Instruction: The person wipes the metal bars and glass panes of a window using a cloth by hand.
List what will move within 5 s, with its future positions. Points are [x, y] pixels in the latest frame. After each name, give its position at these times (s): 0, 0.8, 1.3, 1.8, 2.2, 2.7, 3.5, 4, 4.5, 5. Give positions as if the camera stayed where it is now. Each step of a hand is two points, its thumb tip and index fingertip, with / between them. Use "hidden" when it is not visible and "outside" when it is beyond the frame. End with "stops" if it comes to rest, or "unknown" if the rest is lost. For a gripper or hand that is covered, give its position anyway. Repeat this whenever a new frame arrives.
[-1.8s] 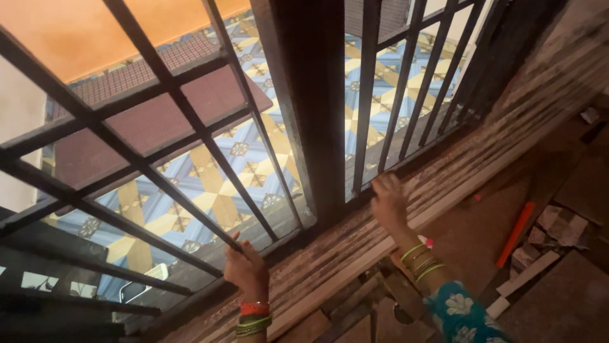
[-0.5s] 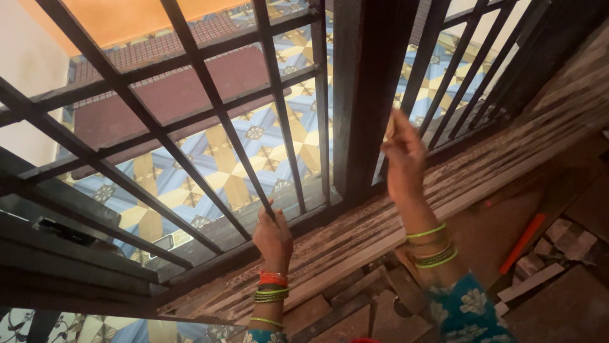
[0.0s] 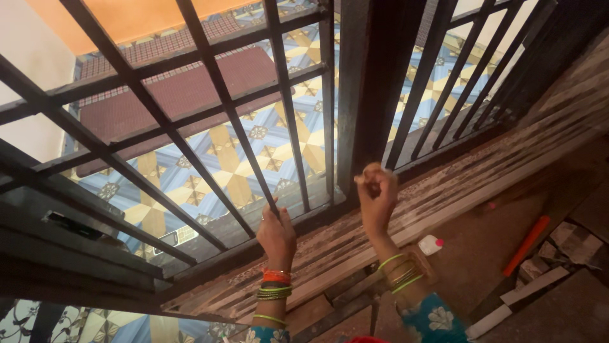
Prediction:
small beige cloth: [369, 172] [381, 85] [349, 155] [351, 112] [348, 158] [345, 200] [344, 121] [344, 178] [345, 194] [347, 102]
right hand: [358, 178]/[368, 176] [375, 101]/[380, 86] [344, 166]/[344, 164] [348, 128]/[350, 124] [346, 200]/[339, 190] [344, 202]/[345, 189] [341, 129]/[336, 114] [337, 178]/[329, 169] [337, 196]/[348, 196] [336, 114]/[327, 96]

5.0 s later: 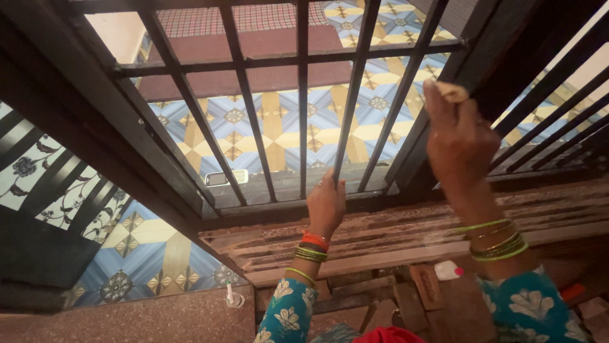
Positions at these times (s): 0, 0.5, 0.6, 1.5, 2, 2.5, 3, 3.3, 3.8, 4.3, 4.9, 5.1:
small beige cloth: [450, 91] [386, 187] [381, 191] [399, 96] [361, 185] [387, 166] [396, 141] [369, 206] [375, 149] [365, 148] [345, 188] [339, 177]
left hand: [343, 182]/[335, 168] [342, 183]/[335, 168] [342, 183]/[335, 169] [342, 182]/[335, 168] [342, 183]/[336, 168] [341, 183]/[334, 169] [341, 185]/[334, 168] [341, 185]/[334, 169] [342, 185]/[335, 167] [342, 186]/[335, 167] [336, 192]/[326, 166] [328, 188]/[324, 164]
right hand: [432, 102]/[432, 80] [383, 197]/[382, 172] [373, 195]/[378, 172] [390, 96]/[389, 74] [354, 194]/[357, 182] [378, 169]/[379, 168] [385, 132]/[394, 117] [367, 206]/[370, 186] [374, 142]/[379, 134] [365, 144]/[365, 139] [337, 196]/[340, 175] [338, 175]/[341, 163]

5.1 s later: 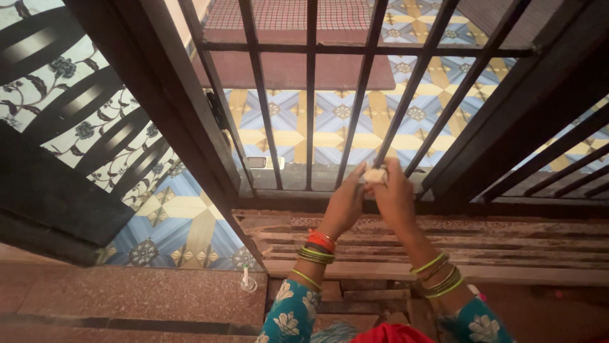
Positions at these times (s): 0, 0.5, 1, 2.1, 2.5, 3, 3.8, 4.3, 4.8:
small beige cloth: [375, 176] [416, 99] [381, 193] [362, 207] [303, 218] [370, 207] [385, 201] [405, 206] [363, 203]
left hand: [362, 186]/[362, 161] [368, 191]/[369, 166] [365, 201]/[364, 186] [360, 226]/[359, 213] [308, 227]/[300, 211] [349, 230]/[348, 214] [384, 211]/[380, 193] [397, 206]/[407, 191] [364, 208]/[367, 197]
right hand: [374, 175]/[378, 163] [421, 81]/[434, 73] [379, 194]/[378, 185] [361, 218]/[363, 196] [308, 218]/[299, 193] [376, 215]/[385, 192] [398, 219]/[393, 199] [433, 214]/[454, 196] [428, 170]/[425, 160]

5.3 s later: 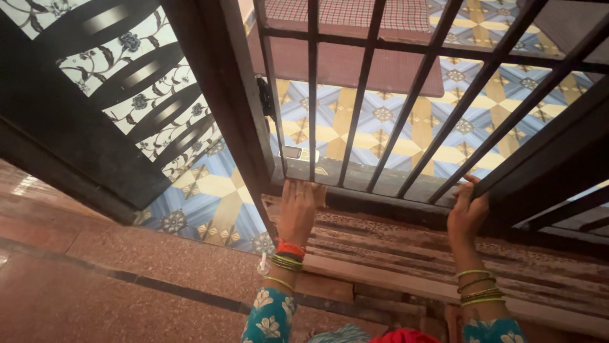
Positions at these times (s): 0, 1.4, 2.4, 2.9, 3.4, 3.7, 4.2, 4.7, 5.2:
small beige cloth: [318, 195] [291, 193] [290, 169] [278, 25] [288, 151] [291, 165] [298, 59] [314, 157] [318, 146]
left hand: [310, 193]/[310, 181] [278, 170]/[277, 158] [287, 186]/[291, 177] [270, 63]/[279, 52] [283, 160]/[293, 148] [287, 178]/[295, 166] [297, 80]/[296, 74] [314, 163]/[319, 161] [319, 147]/[324, 138]

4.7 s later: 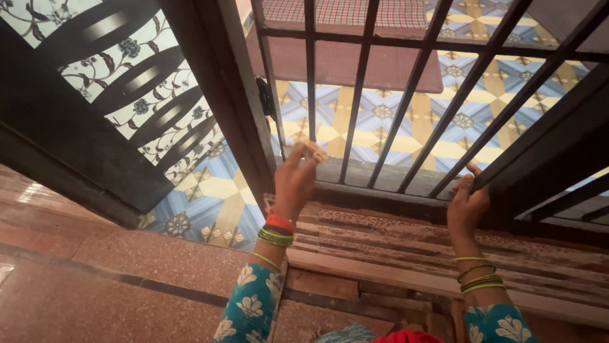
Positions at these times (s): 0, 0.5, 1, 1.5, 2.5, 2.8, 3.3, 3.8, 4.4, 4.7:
small beige cloth: [315, 152] [319, 141] [320, 85] [321, 168] [357, 68] [345, 153] [348, 163] [377, 61] [352, 179] [350, 201]
left hand: [315, 159]/[321, 156] [320, 143]/[325, 134] [322, 101]/[321, 91] [317, 175]/[320, 168] [357, 91]/[359, 78] [347, 165]/[349, 157] [354, 166]/[346, 168] [371, 59]/[353, 54] [345, 181]/[337, 157] [345, 204]/[337, 172]
right hand: [468, 174]/[467, 167] [466, 175]/[465, 167] [466, 173]/[465, 166] [464, 174]/[463, 167] [468, 174]/[466, 165] [466, 173]/[465, 165] [466, 173]/[465, 166] [465, 174]/[464, 166] [465, 173]/[464, 165] [441, 200]/[468, 189]

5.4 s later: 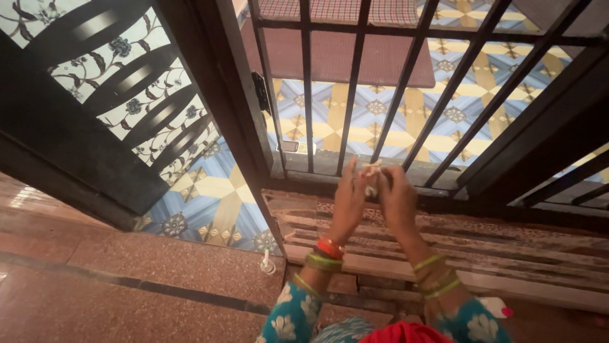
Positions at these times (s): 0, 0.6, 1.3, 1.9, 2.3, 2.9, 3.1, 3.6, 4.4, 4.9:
small beige cloth: [371, 175] [396, 67] [380, 174] [432, 108] [418, 141] [414, 183] [447, 147] [477, 124] [460, 176] [541, 79]
left hand: [363, 173]/[357, 161] [362, 175]/[366, 165] [362, 171]/[364, 161] [368, 176]/[367, 164] [368, 177]/[367, 164] [367, 178]/[366, 165] [368, 178]/[367, 166] [371, 179]/[366, 164] [374, 170]/[374, 166] [376, 170]/[375, 164]
right hand: [379, 173]/[382, 176] [401, 75]/[408, 74] [364, 185]/[369, 183] [451, 105]/[460, 109] [405, 135]/[411, 131] [418, 183]/[419, 181] [454, 145]/[453, 144] [463, 136]/[469, 127] [455, 180]/[453, 173] [527, 87]/[536, 73]

